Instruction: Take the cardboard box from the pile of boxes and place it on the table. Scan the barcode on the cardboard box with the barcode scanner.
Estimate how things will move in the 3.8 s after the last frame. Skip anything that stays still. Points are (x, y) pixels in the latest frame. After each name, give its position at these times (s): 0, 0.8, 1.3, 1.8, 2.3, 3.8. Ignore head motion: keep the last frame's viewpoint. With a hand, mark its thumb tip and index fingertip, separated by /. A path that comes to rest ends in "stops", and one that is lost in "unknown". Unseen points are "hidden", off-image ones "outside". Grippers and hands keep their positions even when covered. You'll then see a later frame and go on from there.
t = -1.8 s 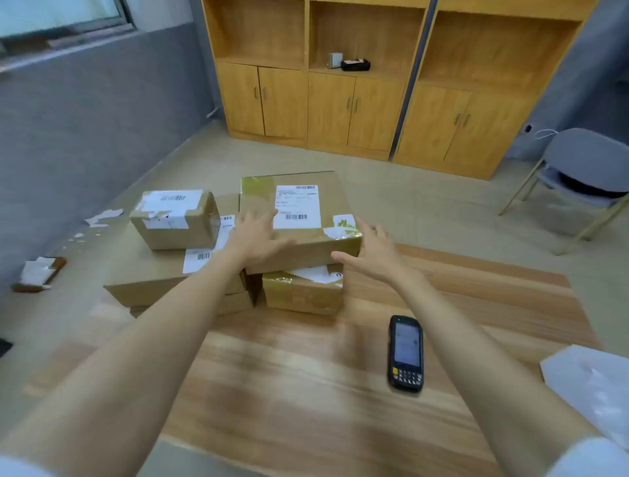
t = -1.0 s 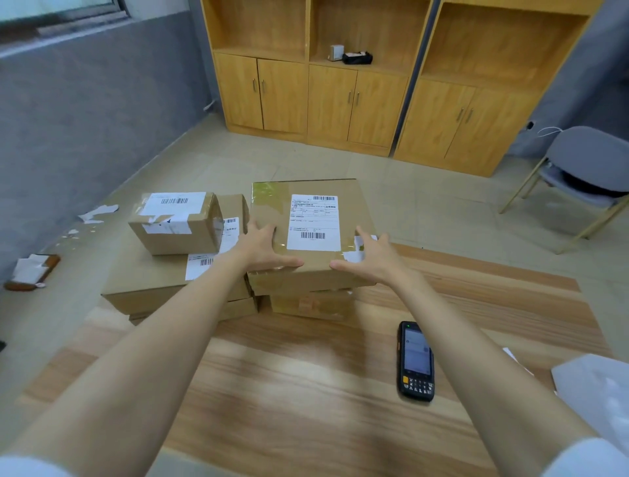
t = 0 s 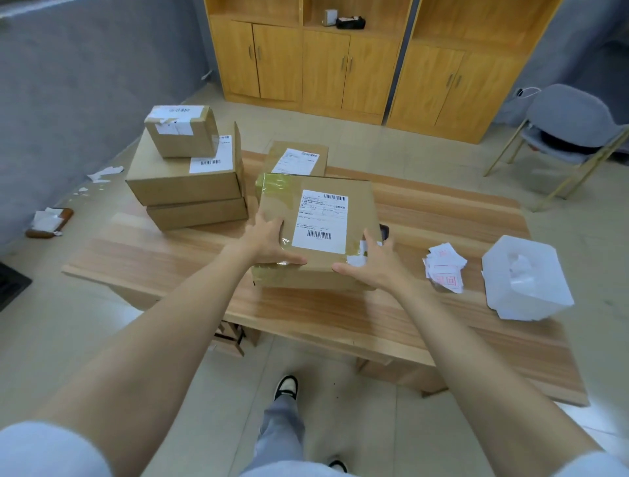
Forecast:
black handheld barcode scanner: (383, 234) (383, 234) (383, 234) (373, 242) (371, 242) (342, 285)
left hand: (306, 263)/(280, 225) (296, 259)/(278, 228) (298, 250)/(281, 221) (297, 251)/(279, 222) (296, 250)/(279, 220) (301, 279)/(271, 220)
right hand: (332, 266)/(365, 227) (315, 261)/(345, 236) (353, 226)/(372, 225) (359, 259)/(377, 255) (360, 262)/(367, 257) (332, 308)/(329, 292)

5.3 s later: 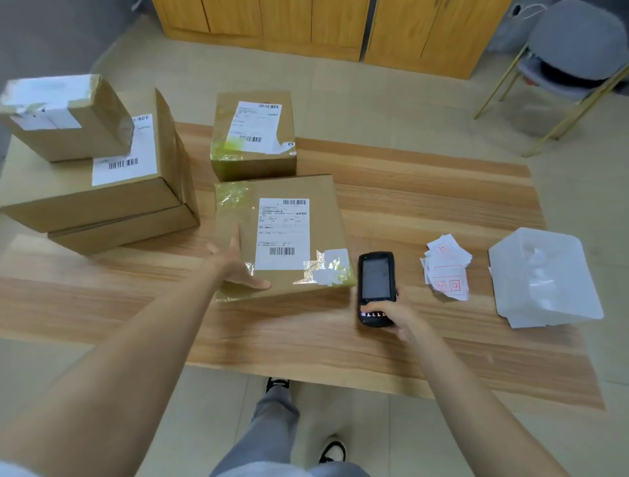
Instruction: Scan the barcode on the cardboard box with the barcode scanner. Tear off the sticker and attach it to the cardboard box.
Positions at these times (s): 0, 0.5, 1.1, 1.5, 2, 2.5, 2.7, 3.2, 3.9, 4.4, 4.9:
white sticker with red characters: (449, 283) (449, 283) (445, 277) (467, 244) (357, 219) (338, 210) (337, 209) (337, 206) (332, 222) stops
left hand: (269, 289)/(235, 222) (270, 284)/(243, 226) (271, 287)/(242, 224) (277, 276)/(261, 213) (373, 218)/(365, 197) (330, 202)/(341, 195) (324, 207)/(342, 199) (338, 191)/(332, 213) (340, 203)/(335, 213) (330, 200)/(332, 207) (339, 203)/(336, 208)
right hand: (358, 311)/(379, 287) (362, 317)/(381, 299) (436, 294)/(447, 279) (467, 246)/(469, 257) (358, 216)/(357, 216) (344, 192)/(343, 212) (348, 188)/(341, 208) (343, 202)/(332, 211) (330, 212)/(341, 217) (326, 229)/(336, 222) (320, 229)/(331, 226)

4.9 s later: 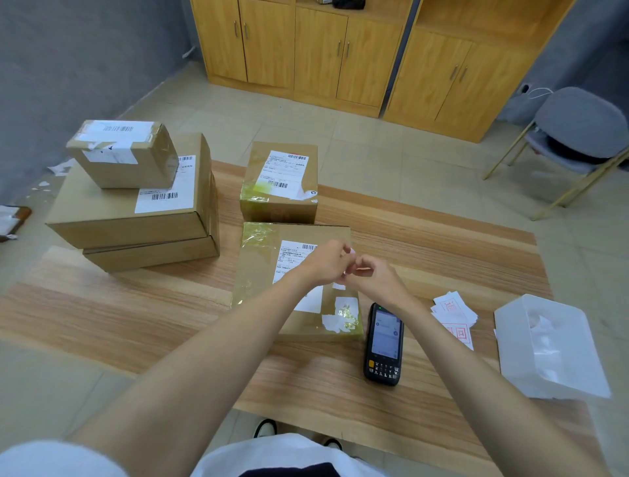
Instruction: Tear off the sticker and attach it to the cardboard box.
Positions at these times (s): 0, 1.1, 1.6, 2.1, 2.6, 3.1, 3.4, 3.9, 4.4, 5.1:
white sticker with red characters: (344, 269) (367, 277) (368, 279) (369, 275) (411, 273) (510, 300) (537, 321) (487, 304) (381, 273) (309, 285)
white sticker backing paper: hidden hidden hidden hidden (420, 282) (572, 359) (569, 360) (579, 342) hidden hidden
left hand: (354, 254)/(350, 257) (373, 266)/(369, 274) (364, 263)/(368, 279) (365, 262)/(366, 274) (388, 261)/(395, 272) (483, 285)/(484, 295) (510, 309)/(522, 316) (487, 301)/(486, 303) (362, 271)/(369, 262) (301, 306)/(302, 278)
right hand: (334, 276)/(345, 274) (368, 272)/(363, 272) (369, 273)/(366, 275) (369, 270)/(372, 276) (432, 288)/(438, 292) (586, 354)/(593, 362) (584, 370)/(580, 362) (501, 296)/(485, 302) (397, 280)/(398, 276) (322, 295)/(319, 275)

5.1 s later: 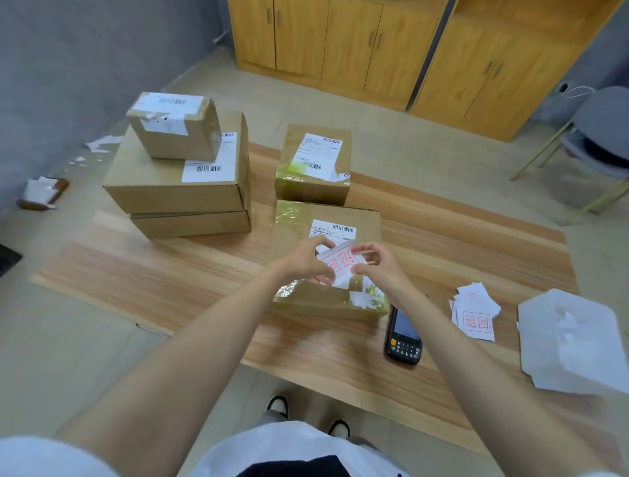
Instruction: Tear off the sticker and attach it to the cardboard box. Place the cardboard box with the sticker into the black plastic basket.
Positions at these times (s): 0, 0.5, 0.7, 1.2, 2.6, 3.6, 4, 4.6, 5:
wide cardboard box with shipping label: (326, 258) (326, 258) (326, 258) (326, 258) (326, 258) (326, 258) (326, 258) (324, 260) (274, 284)
white sticker with red characters: (341, 261) (350, 270) (357, 275) (368, 276) (369, 293) (367, 292) (365, 291) (364, 297) (325, 314)
left hand: (333, 279)/(335, 254) (351, 265)/(351, 261) (357, 256)/(350, 256) (348, 275)/(354, 267) (359, 295)/(362, 278) (363, 300)/(363, 280) (346, 303)/(333, 254) (323, 306)/(286, 252) (280, 336)/(222, 278)
right hand: (353, 270)/(351, 252) (347, 288)/(360, 263) (354, 281)/(374, 259) (381, 283)/(389, 265) (373, 287)/(371, 280) (367, 303)/(366, 282) (374, 306)/(380, 263) (363, 314)/(368, 266) (328, 333)/(324, 278)

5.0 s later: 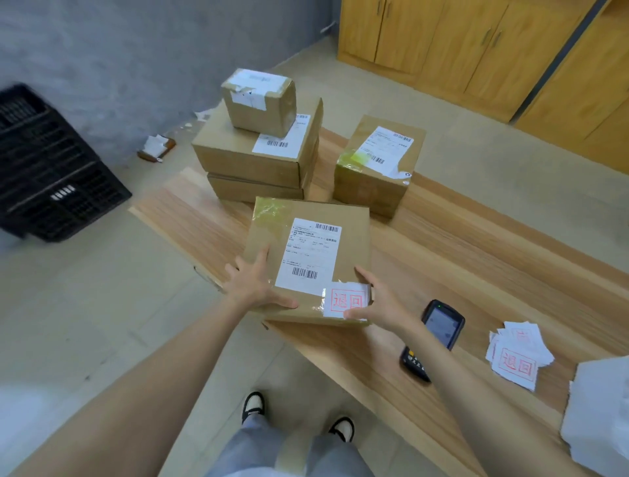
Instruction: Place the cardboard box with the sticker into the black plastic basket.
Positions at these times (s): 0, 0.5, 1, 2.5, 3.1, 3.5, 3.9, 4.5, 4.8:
wide cardboard box with shipping label: (307, 260) (146, 236) (9, 193) outside (5, 113) (29, 136) (38, 144) (21, 132) (21, 132)
white sticker with red characters: (346, 300) (193, 263) (60, 207) outside (29, 111) (49, 134) (58, 142) (50, 134) (50, 134)
left hand: (299, 307)/(264, 242) (146, 283)/(101, 228) (17, 234)/outside outside (11, 126)/outside (34, 147)/(8, 145) (44, 155)/(20, 155) (3, 117)/outside outside
right hand: (344, 318)/(355, 268) (191, 281)/(204, 228) (66, 223)/(69, 178) outside (37, 113)/(27, 102) (55, 135)/(48, 124) (62, 142)/(57, 130) (21, 112)/(18, 102) (1, 80)/(4, 63)

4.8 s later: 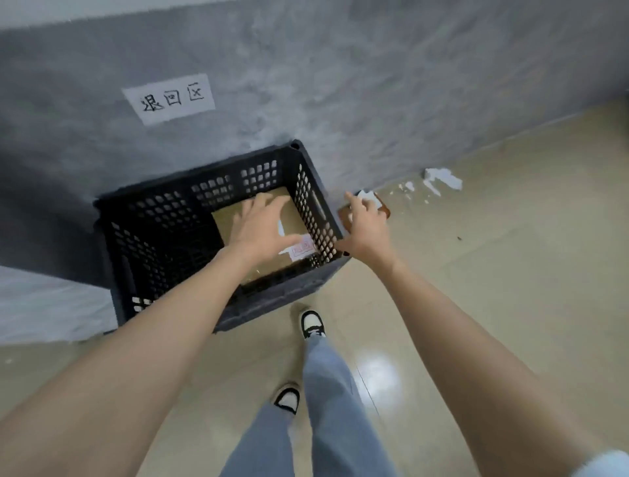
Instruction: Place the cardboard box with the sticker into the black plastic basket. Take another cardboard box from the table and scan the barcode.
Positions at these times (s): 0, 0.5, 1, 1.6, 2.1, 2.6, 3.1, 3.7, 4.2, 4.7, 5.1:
left hand: (304, 237)/(287, 194) (566, 379)/(563, 314) outside unknown
right hand: (337, 242)/(349, 192) (585, 419)/outside outside unknown

